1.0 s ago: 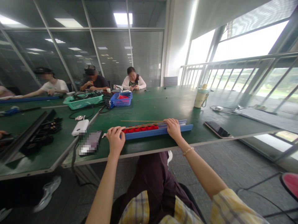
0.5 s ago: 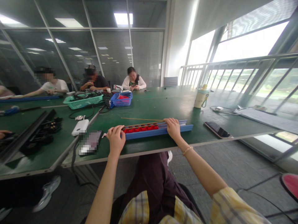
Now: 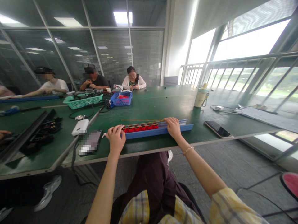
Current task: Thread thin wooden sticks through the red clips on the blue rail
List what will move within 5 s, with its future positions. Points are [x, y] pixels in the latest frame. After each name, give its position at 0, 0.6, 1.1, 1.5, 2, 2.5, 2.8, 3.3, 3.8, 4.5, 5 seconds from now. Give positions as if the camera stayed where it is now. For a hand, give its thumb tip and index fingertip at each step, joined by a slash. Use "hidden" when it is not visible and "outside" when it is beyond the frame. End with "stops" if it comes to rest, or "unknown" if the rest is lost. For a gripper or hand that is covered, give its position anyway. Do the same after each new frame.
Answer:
thin wooden stick: [144, 120] [147, 117] [145, 122] [146, 117] [148, 113] [150, 112] [150, 112] [146, 113] [145, 114] [146, 117] [143, 123]
left hand: [122, 131]/[124, 126] [122, 131]/[124, 126] [126, 131]/[125, 128] [126, 130]/[126, 129] [127, 129]/[127, 129] [127, 128]/[126, 127] [127, 128]/[126, 127] [126, 127]/[126, 126] [126, 128]/[126, 127] [126, 130]/[126, 126] [118, 131]/[117, 123]

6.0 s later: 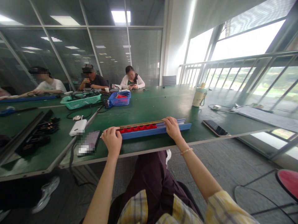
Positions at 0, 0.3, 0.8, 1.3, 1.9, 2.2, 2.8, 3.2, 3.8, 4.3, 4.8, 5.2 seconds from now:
thin wooden stick: [141, 123] [141, 123] [141, 123] [142, 123] [145, 123] stops
right hand: [166, 123]/[161, 121] [165, 123]/[162, 123] [164, 124]/[161, 122] [165, 124]/[160, 122] [173, 121]/[170, 120] [175, 121]/[172, 119] [174, 121]/[171, 119] [175, 121]/[172, 119] [173, 121]/[170, 120] [173, 120]/[171, 119] [171, 120]/[169, 119] [171, 120]/[169, 119]

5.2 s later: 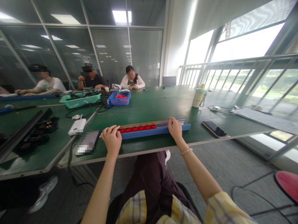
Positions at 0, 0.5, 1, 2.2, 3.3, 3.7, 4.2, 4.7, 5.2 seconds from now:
thin wooden stick: [146, 123] [146, 122] [146, 122] [154, 117] [148, 121] stops
right hand: [170, 120]/[169, 119] [170, 120]/[167, 119] [170, 119]/[169, 119] [174, 119]/[172, 119] [170, 120]/[166, 121] [171, 121]/[166, 121] [171, 117]/[166, 117] [164, 120]/[165, 124] [165, 118]/[166, 120]

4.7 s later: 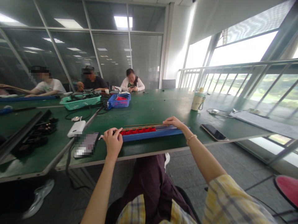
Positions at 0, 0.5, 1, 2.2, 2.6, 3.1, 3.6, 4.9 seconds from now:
thin wooden stick: [142, 126] [144, 125] [150, 122] [147, 125] stops
thin wooden stick: [141, 128] [140, 128] [141, 127] [140, 128] [140, 128] [141, 127] [141, 127] [150, 118]
right hand: [164, 123]/[165, 126] [165, 121]/[166, 123] [171, 114]/[172, 118] [169, 123]/[166, 125] [169, 123]/[166, 125] [169, 123]/[166, 125] [168, 118]/[165, 118] [172, 115]/[171, 117]

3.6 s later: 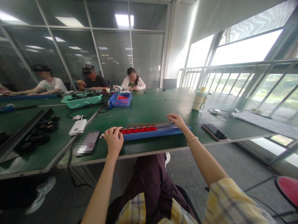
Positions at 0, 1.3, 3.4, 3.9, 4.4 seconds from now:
thin wooden stick: [142, 126] [151, 118] hidden [148, 123] [148, 123]
right hand: [169, 118]/[166, 117] [173, 114]/[172, 117] unknown

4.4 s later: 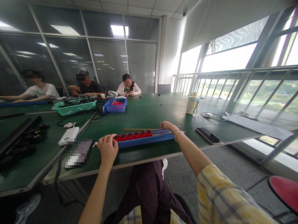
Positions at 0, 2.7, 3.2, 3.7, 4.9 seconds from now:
thin wooden stick: [142, 130] [142, 130] [143, 130] hidden [135, 130]
thin wooden stick: [142, 131] hidden [143, 130] hidden [134, 129]
thin wooden stick: [143, 129] hidden [144, 128] hidden [138, 125]

